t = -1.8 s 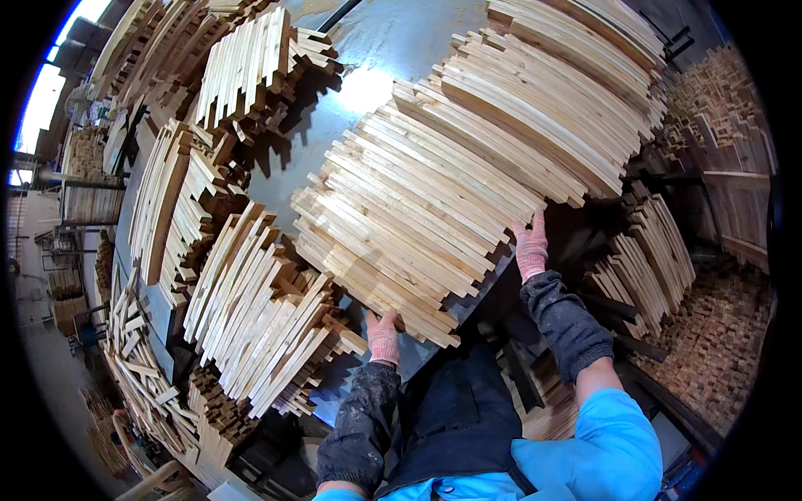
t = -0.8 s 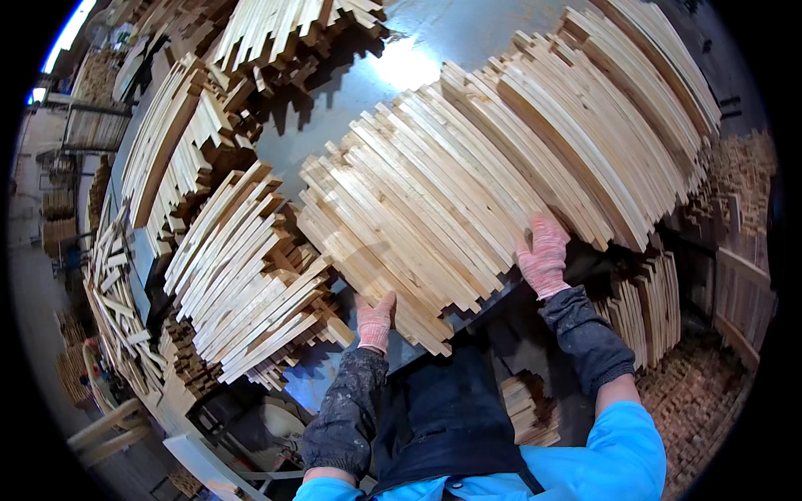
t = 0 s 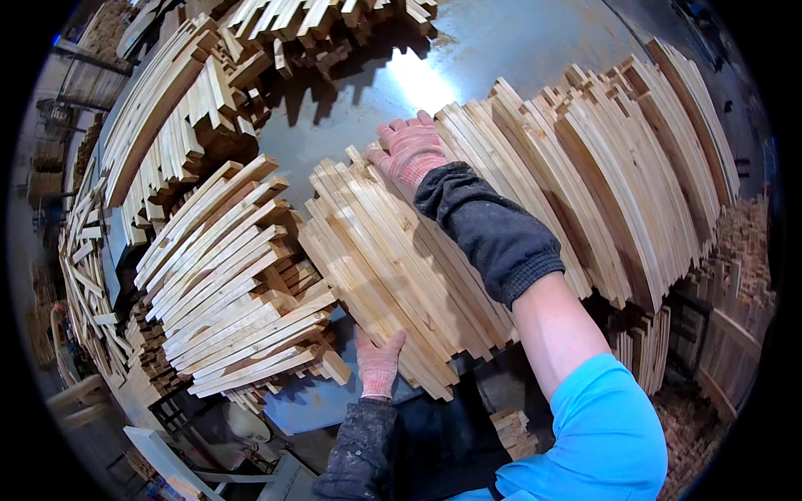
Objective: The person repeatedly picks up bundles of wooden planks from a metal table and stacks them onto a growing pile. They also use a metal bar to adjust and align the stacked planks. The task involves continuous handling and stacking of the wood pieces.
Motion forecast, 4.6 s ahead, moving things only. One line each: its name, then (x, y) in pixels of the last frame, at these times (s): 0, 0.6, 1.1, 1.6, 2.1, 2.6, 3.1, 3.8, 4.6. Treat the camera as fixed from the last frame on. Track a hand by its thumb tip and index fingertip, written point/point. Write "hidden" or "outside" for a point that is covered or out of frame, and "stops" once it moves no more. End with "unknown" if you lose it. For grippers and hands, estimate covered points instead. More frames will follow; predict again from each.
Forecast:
bundle of pale wooden slats: (395, 266) (395, 266) (426, 263) (425, 269) (450, 318) (460, 334) (476, 376) (465, 432) (161, 494)
left hand: (401, 333)/(365, 319) (388, 326)/(358, 310) (381, 322)/(362, 311) (376, 327)/(355, 315) (420, 378)/(390, 360) (420, 382)/(388, 361) (435, 401)/(417, 376) (389, 455)/(335, 384) outside
right hand: (376, 155)/(386, 129) (535, 332)/(561, 310) (528, 313)/(559, 298) (514, 325)/(538, 303) (536, 324)/(551, 312) (528, 329)/(526, 325) (561, 364)/(560, 349) (662, 394)/(672, 335) (144, 473)/(140, 456)

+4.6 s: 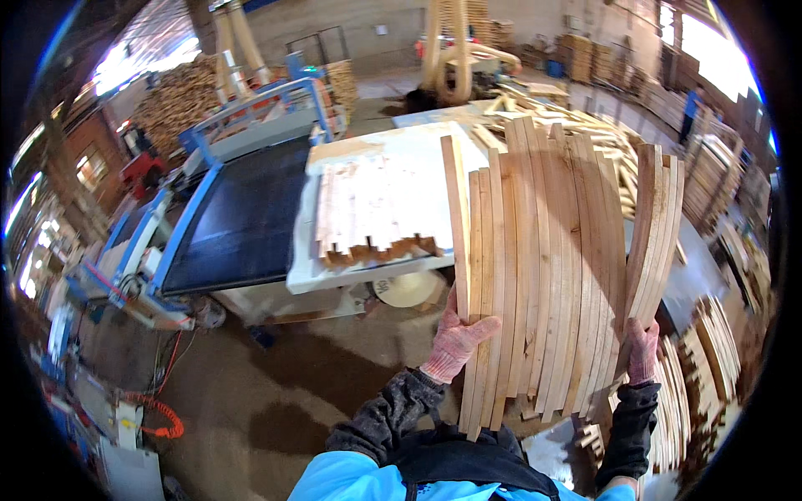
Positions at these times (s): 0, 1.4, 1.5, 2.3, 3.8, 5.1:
bundle of pale wooden slats: (558, 269) (239, 254) (239, 253) (195, 231) (202, 215) hidden
batch of pale wooden slats: (373, 210) (373, 210) (373, 210) (373, 210) (327, 205) hidden
left hand: (498, 323)/(474, 281) (218, 273)/(219, 270) (218, 271)/(219, 268) (192, 247)/(183, 245) (309, 246)/(296, 230) (428, 309)/(440, 313)
right hand: (633, 321)/(632, 316) (266, 254)/(278, 260) (265, 255)/(277, 259) (221, 242)/(241, 240) (387, 205)/(402, 210) (438, 386)/(432, 382)

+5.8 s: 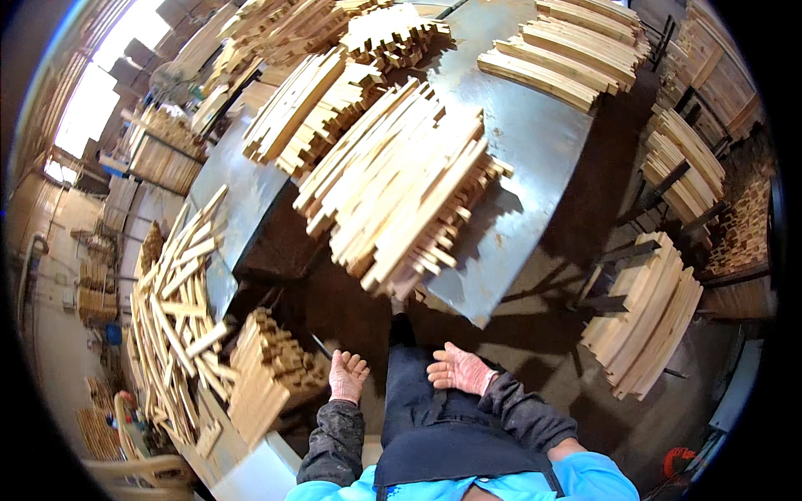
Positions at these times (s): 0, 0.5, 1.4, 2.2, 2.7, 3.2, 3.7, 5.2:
crisscrossed stack of wooden slats: (399, 182) (382, 168) (411, 153) (419, 142) (415, 136) (431, 131) (430, 137) (526, 164)
left hand: (335, 352)/(349, 352) (304, 218)/(317, 220) (329, 211)/(345, 218) (346, 226)/(357, 231) (347, 216)/(361, 220) (320, 185)/(337, 192) (326, 182)/(342, 186) (680, 398)/(675, 400)
right hand: (450, 343)/(433, 357) (425, 302)/(410, 296) (445, 302)/(436, 291) (444, 283)/(427, 266) (464, 248)/(447, 243) (461, 249)/(445, 239) (457, 243)/(445, 232) (628, 465)/(621, 461)

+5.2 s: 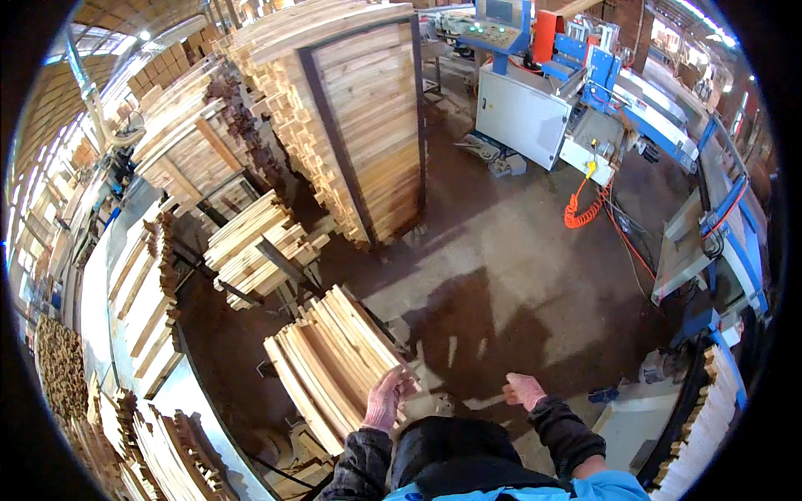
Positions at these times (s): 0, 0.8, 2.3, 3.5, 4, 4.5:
left hand: (395, 374)/(405, 370) (362, 197)/(348, 199) (373, 153)/(364, 155) (381, 100)/(381, 104) (377, 97)/(379, 100) (346, 90)/(348, 94)
right hand: (512, 379)/(507, 385) (519, 211)/(517, 219) (437, 106)/(431, 87) (403, 94)/(397, 97) (346, 74)/(345, 78) (313, 75)/(312, 78)

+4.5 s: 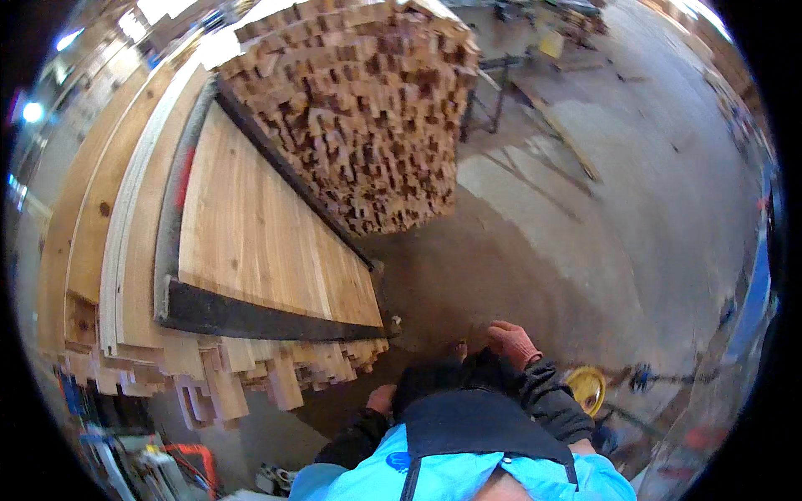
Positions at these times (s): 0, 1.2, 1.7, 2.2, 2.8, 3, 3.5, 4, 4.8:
metal-framed cart loaded with planks: (219, 250) (206, 264) (243, 251) (292, 375) (315, 422) (321, 396) (300, 389) (308, 405) (356, 414)
left hand: (397, 392)/(397, 390) (336, 298)/(328, 299) (334, 309)/(330, 318) (378, 430)/(378, 435) (465, 451)/(449, 454) (519, 454)/(497, 466) (513, 495)/outside outside (562, 455)/(558, 470)
right hand: (486, 332)/(483, 325) (291, 175)/(285, 169) (303, 162)/(307, 158) (344, 274)/(336, 259) (447, 309)/(436, 291) (481, 312)/(464, 293) (534, 303)/(510, 283) (539, 297)/(512, 280) (559, 243)/(526, 230)

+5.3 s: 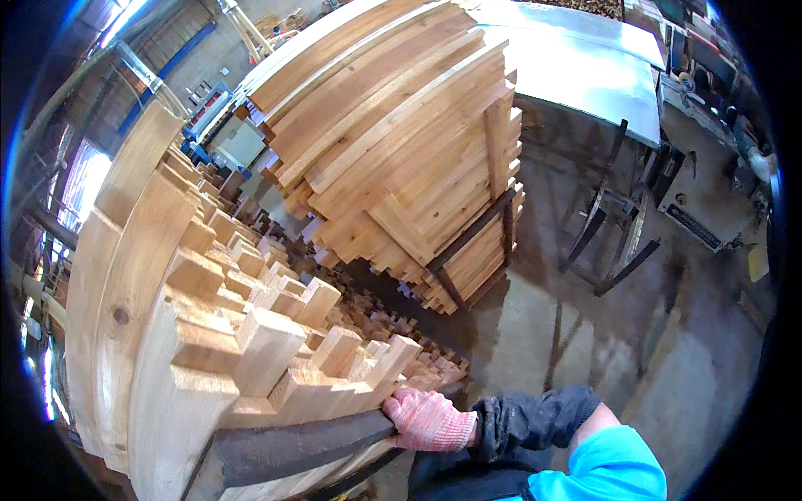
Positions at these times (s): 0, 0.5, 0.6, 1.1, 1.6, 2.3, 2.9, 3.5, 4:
metal-framed cart loaded with planks: (232, 344) (233, 343) (230, 337) (228, 307) (193, 311) (200, 304) (208, 297) (218, 295) (221, 297)
left hand: (299, 495)/(291, 490) (287, 495)/(287, 487) (285, 482)/(284, 479) (275, 449)/(255, 447) (264, 460)/(254, 458) (257, 456)/(249, 458) (273, 440)/(268, 443) (268, 424)/(266, 424) (256, 398)/(252, 393)
right hand: (388, 436)/(389, 408) (372, 423)/(373, 394) (365, 410)/(368, 378) (345, 359)/(346, 331) (345, 377)/(352, 356) (336, 381)/(347, 367) (341, 373)/(341, 356) (324, 329)/(331, 318) (304, 293)/(310, 275)

